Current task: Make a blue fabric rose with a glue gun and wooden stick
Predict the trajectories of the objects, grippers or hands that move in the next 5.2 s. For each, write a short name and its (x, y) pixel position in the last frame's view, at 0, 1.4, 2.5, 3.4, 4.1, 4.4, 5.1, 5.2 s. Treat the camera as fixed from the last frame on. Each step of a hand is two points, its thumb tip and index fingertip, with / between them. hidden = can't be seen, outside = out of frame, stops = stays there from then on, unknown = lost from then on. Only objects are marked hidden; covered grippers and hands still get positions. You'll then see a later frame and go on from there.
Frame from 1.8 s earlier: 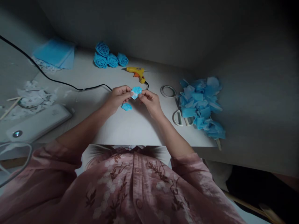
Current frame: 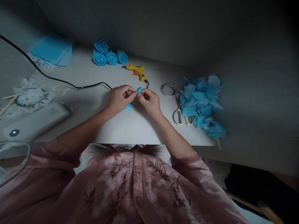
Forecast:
blue folded fabric petal: (139, 91) (138, 92) (141, 86) (139, 88) (135, 99) (138, 93) (140, 95) (142, 95)
blue folded fabric petal: (128, 106) (128, 106) (128, 106) (128, 106) (128, 106) (128, 106) (127, 104) (128, 99)
left hand: (134, 94)/(134, 94) (133, 94)/(134, 95) (15, 91)/(21, 96) (128, 96)/(127, 91) (133, 99)/(130, 100) (125, 95)/(127, 97) (122, 101)/(123, 102) (123, 97)/(123, 97)
right hand: (135, 92)/(140, 98) (135, 93)/(139, 98) (140, 89)/(144, 95) (138, 92)/(139, 95) (139, 92)/(136, 93) (141, 90)/(140, 88) (143, 92)/(142, 93) (145, 91)/(143, 94)

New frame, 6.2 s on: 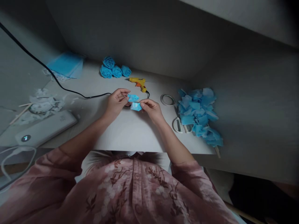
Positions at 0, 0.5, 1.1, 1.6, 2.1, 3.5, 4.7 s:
left hand: (128, 98)/(129, 92) (132, 99)/(130, 95) (133, 100)/(131, 96) (134, 98)/(133, 95) (132, 102)/(132, 94) stops
right hand: (140, 103)/(139, 104) (139, 103)/(138, 95) (139, 102)/(137, 97) (141, 101)/(140, 103) (142, 99)/(140, 97) stops

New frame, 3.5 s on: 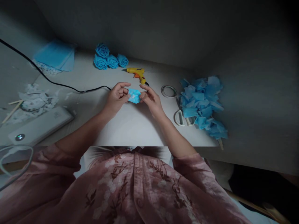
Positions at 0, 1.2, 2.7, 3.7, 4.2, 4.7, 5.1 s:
blue folded fabric petal: (134, 98) (136, 98) (136, 101) (134, 97) (131, 93) (119, 80) (116, 83)
blue folded fabric petal: (134, 94) (136, 94) (137, 97) (134, 94) (130, 89) (119, 79) (117, 81)
left hand: (131, 96)/(130, 86) (131, 97)/(130, 86) (136, 100)/(131, 101) (130, 89)/(128, 91) (127, 88)/(123, 89) (114, 80)/(109, 75) (105, 73)/(104, 66)
right hand: (140, 94)/(138, 86) (139, 95)/(138, 87) (135, 98)/(135, 88) (139, 96)/(137, 88) (142, 92)/(140, 88) (147, 89)/(145, 85) (148, 87)/(146, 84)

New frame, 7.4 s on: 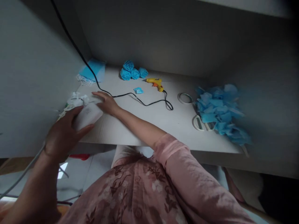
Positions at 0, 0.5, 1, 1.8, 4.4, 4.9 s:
white power bank: (79, 122) (86, 121) (94, 119) stops
handful of blue fabric pieces: hidden hidden hidden hidden (233, 101) (225, 104)
right hand: (95, 103)/(90, 93) (137, 119)/(135, 119) (205, 140)/(213, 128) (202, 146)/(199, 148) (210, 119)/(203, 115) (216, 100)/(217, 100)

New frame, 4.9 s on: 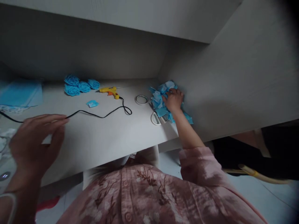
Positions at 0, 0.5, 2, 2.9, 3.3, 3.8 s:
handful of blue fabric pieces: (169, 98) (165, 96) (119, 127) (84, 141) stops
right hand: (164, 96)/(165, 95) (168, 82)/(167, 86) (129, 128)/(126, 110) (120, 121)/(116, 113) (124, 112)/(123, 105) (117, 99)/(119, 96)

